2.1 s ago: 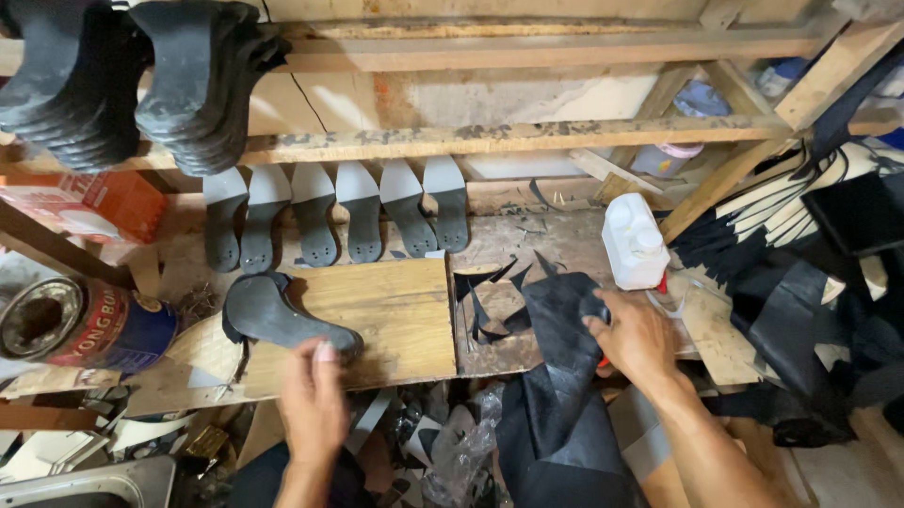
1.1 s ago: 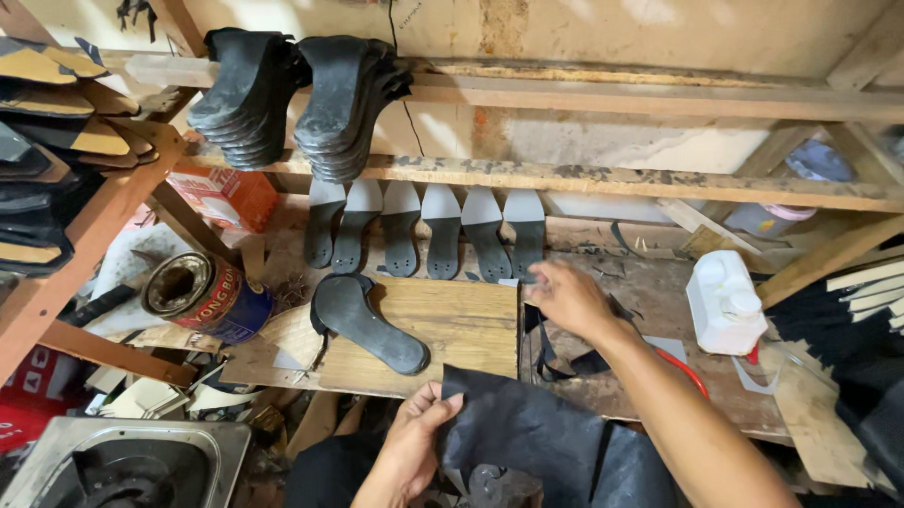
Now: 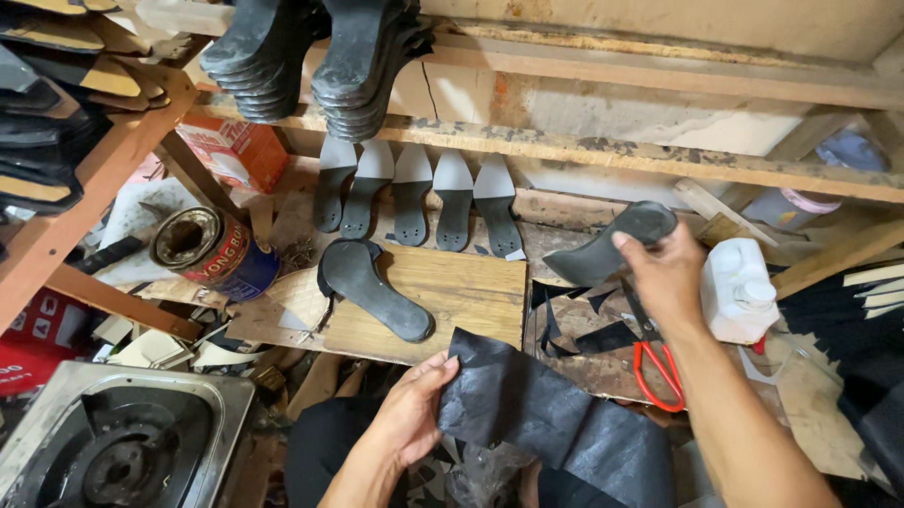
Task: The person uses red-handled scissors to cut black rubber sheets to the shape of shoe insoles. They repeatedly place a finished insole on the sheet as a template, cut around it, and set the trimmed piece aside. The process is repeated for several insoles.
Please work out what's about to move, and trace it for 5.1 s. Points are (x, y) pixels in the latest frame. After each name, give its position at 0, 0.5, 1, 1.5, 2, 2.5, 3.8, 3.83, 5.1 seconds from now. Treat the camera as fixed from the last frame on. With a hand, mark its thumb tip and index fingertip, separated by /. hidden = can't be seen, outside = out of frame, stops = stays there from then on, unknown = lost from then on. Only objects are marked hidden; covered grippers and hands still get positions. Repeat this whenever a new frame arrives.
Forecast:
black rubber sheet: (551, 416) (552, 435) (565, 442) (557, 450) (558, 455) (563, 454) (559, 447) (561, 445) (523, 413)
black insole with grey toe: (610, 247) (549, 312) (525, 352) (509, 366) (510, 367) (512, 369) (503, 367) (502, 368) (478, 453)
left hand: (455, 363)/(472, 354) (457, 372)/(479, 358) (449, 373)/(472, 360) (449, 385)/(477, 370) (457, 391)/(483, 377) (456, 388)/(483, 377) (475, 414)/(489, 392) (473, 414)/(487, 391) (469, 409)/(479, 400)
right hand: (619, 237)/(639, 217) (572, 308)/(569, 266) (551, 341)/(539, 291) (527, 346)/(514, 306) (526, 348)/(511, 310) (530, 346)/(515, 311) (530, 375)/(509, 321) (528, 378)/(507, 323) (558, 418)/(546, 390)

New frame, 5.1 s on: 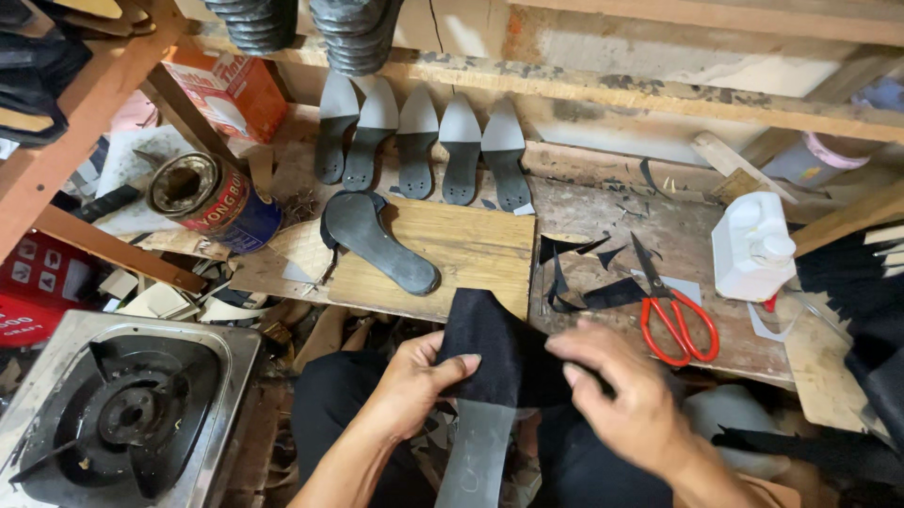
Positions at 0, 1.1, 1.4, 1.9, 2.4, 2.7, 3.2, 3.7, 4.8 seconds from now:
black rubber sheet: (530, 364) (588, 371) (588, 371) (596, 378) (595, 395) (606, 395) (626, 388) (641, 376) (637, 377)
red-handled scissors: (664, 301) (664, 301) (664, 301) (664, 301) (662, 300) (659, 300) (673, 347) (551, 499) (539, 477)
black insole with grey toe: (483, 402) (536, 428) (539, 427) (544, 445) (475, 364) (480, 360) (489, 351) (485, 340) (481, 353)
left hand: (476, 359)/(486, 351) (520, 401)/(522, 386) (502, 409)/(515, 388) (486, 427)/(523, 395) (477, 395)/(485, 387) (478, 393)/(487, 375) (488, 388)/(497, 366) (486, 377)/(495, 359) (477, 390)/(486, 366)
right hand: (566, 367)/(555, 340) (546, 403)/(554, 422) (558, 401)/(578, 429) (543, 413)/(554, 414) (656, 331)/(674, 313) (653, 333)/(680, 308) (665, 398)/(666, 375) (557, 493)/(556, 504) (518, 472)/(541, 499)

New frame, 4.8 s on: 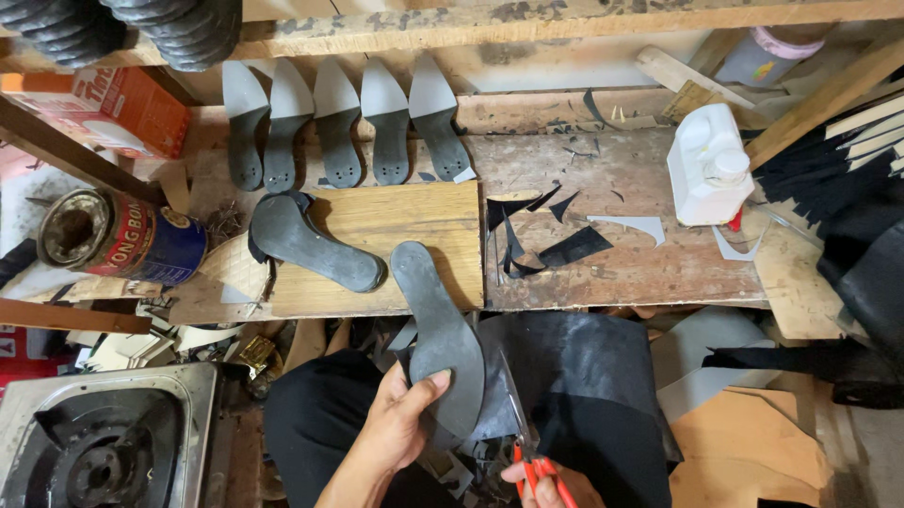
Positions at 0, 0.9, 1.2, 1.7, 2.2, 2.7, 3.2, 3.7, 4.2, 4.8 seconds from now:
black rubber sheet: (554, 361) (554, 362) (555, 362) (614, 368) stops
red-handled scissors: (525, 444) (521, 433) (520, 424) (526, 397) (622, 282) (665, 295) (565, 362) (552, 360) (557, 362) (544, 364)
black insole with grey toe: (441, 336) (439, 340) (440, 340) (435, 306) (486, 341) (517, 279) (463, 281) (478, 311) (461, 323) (471, 345)
left hand: (442, 376)/(449, 348) (437, 379)/(449, 353) (439, 382)/(452, 356) (435, 362)/(446, 337) (461, 394)/(480, 368) (411, 329)/(453, 268) (428, 278)/(430, 254) (451, 305)/(459, 276) (433, 298)/(440, 267) (452, 318)/(467, 295)
right hand: (505, 443)/(532, 464) (511, 454)/(535, 449) (510, 451)/(531, 439) (506, 431)/(519, 399) (576, 319)/(573, 303) (614, 283)/(630, 284) (553, 375)/(535, 365) (542, 385)/(537, 372) (558, 379)/(539, 381) (542, 396)/(534, 390)

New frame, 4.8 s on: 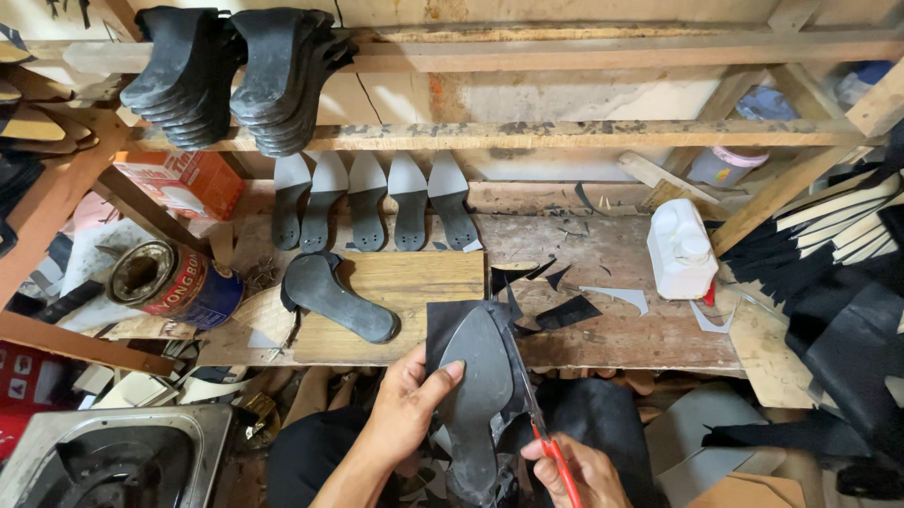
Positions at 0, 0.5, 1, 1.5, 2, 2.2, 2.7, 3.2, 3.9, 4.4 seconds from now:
red-handled scissors: (540, 423) (540, 420) (544, 417) (552, 414) (557, 362) (597, 343) (532, 407) (533, 408) (535, 429) (537, 425)
black insole with grey toe: (473, 395) (478, 403) (475, 412) (460, 409) (494, 452) (457, 393) (405, 325) (426, 337) (424, 337) (434, 340)
left hand: (458, 369)/(471, 350) (466, 383)/(480, 360) (465, 393)/(482, 372) (450, 387)/(467, 372) (475, 419)/(502, 409) (455, 429)/(480, 377) (422, 353)/(431, 332) (436, 366)/(449, 346) (432, 367)/(445, 351) (438, 373)/(453, 360)
right hand: (538, 459)/(531, 454) (544, 454)/(525, 452) (554, 448)/(535, 451) (566, 444)/(552, 449) (542, 406)/(549, 394) (561, 367)/(569, 360) (538, 443)/(519, 432) (539, 439)/(526, 439) (549, 460)/(534, 463) (545, 456)/(537, 462)

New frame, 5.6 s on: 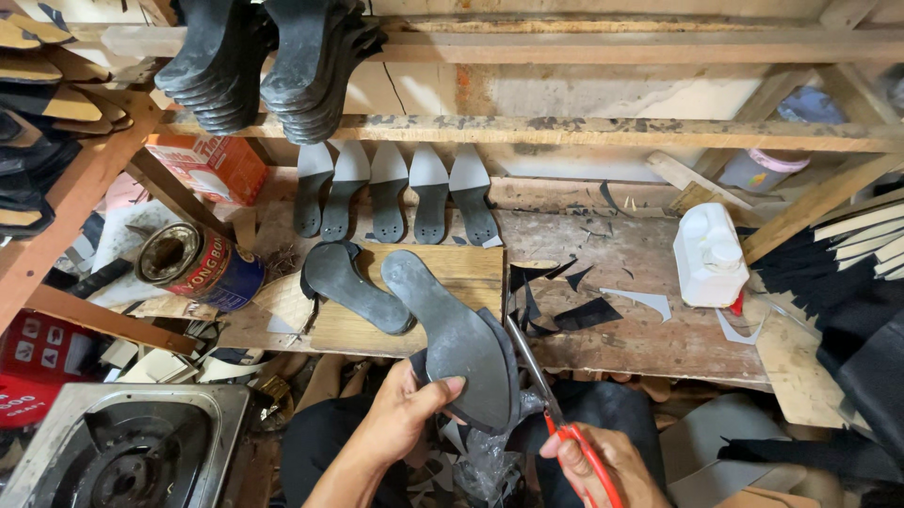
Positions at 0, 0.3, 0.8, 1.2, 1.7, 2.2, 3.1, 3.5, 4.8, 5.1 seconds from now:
red-handled scissors: (555, 421) (590, 341) (607, 313) stops
black insole with grey toe: (452, 339) (446, 326) (508, 399) (519, 412) (502, 368) (469, 356) (472, 354) (475, 342) (370, 265) (348, 281)
left hand: (455, 382)/(467, 367) (467, 393)/(475, 372) (455, 390)/(495, 350) (501, 406)/(499, 363) (507, 404)/(483, 351) (469, 376)/(449, 327) (466, 369)/(433, 329) (461, 382)/(423, 332) (294, 293)/(278, 286) (313, 293)/(297, 284)
right hand: (566, 442)/(554, 451) (581, 357)/(610, 373) (548, 371)/(539, 352) (521, 400)/(528, 387) (524, 350)/(532, 349) (430, 347)/(418, 315) (446, 273)/(447, 239) (474, 319)/(506, 264) (393, 313)/(394, 272) (369, 324)/(363, 287)

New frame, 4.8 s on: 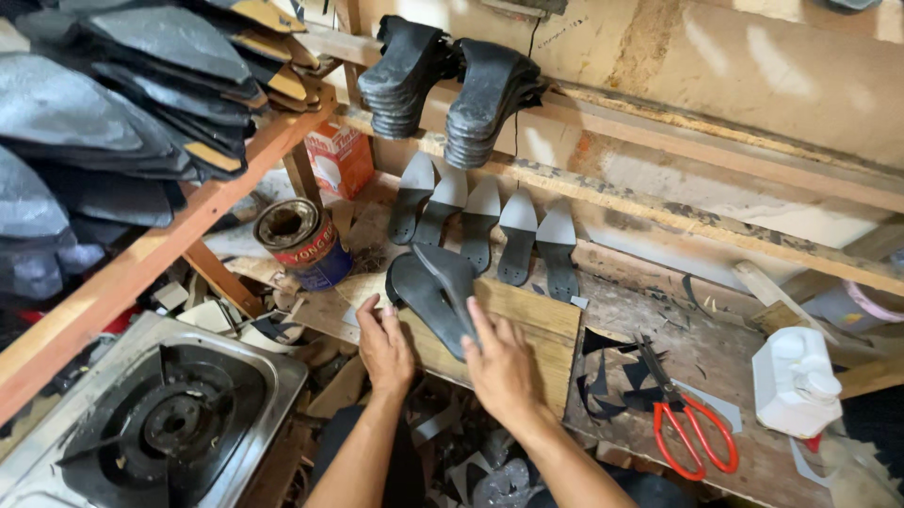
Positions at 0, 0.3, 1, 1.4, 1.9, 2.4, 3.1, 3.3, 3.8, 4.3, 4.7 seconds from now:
black rubber sheet: (621, 494) (621, 494) (621, 494) (621, 494) (621, 494) (621, 494) (634, 502) outside outside outside outside
black insole with grey toe: (452, 289) (429, 298) (433, 305) stops
black insole with grey toe: (558, 248) (558, 248) (558, 246) (571, 247) (616, 303) (618, 313) (607, 317) (619, 311) (666, 424) (634, 430) (601, 434)
left hand: (388, 296)/(372, 284) (406, 301)/(391, 288) (414, 316)/(405, 297) (413, 316)/(404, 295) (418, 311)/(405, 293) (548, 465)/(528, 461) (547, 478)/(556, 460) (545, 474)/(551, 473) (545, 480)/(565, 431) (551, 449)/(558, 442) (556, 461)/(580, 446)
right hand: (467, 342)/(476, 304) (440, 346)/(445, 309) (545, 287)/(568, 261) (576, 275)/(591, 273) (638, 339)/(640, 332) (645, 344)/(642, 340) (644, 348)/(638, 343) (671, 353)/(661, 344) (740, 414)/(735, 406) (684, 403)/(680, 382) (635, 397)/(625, 370)

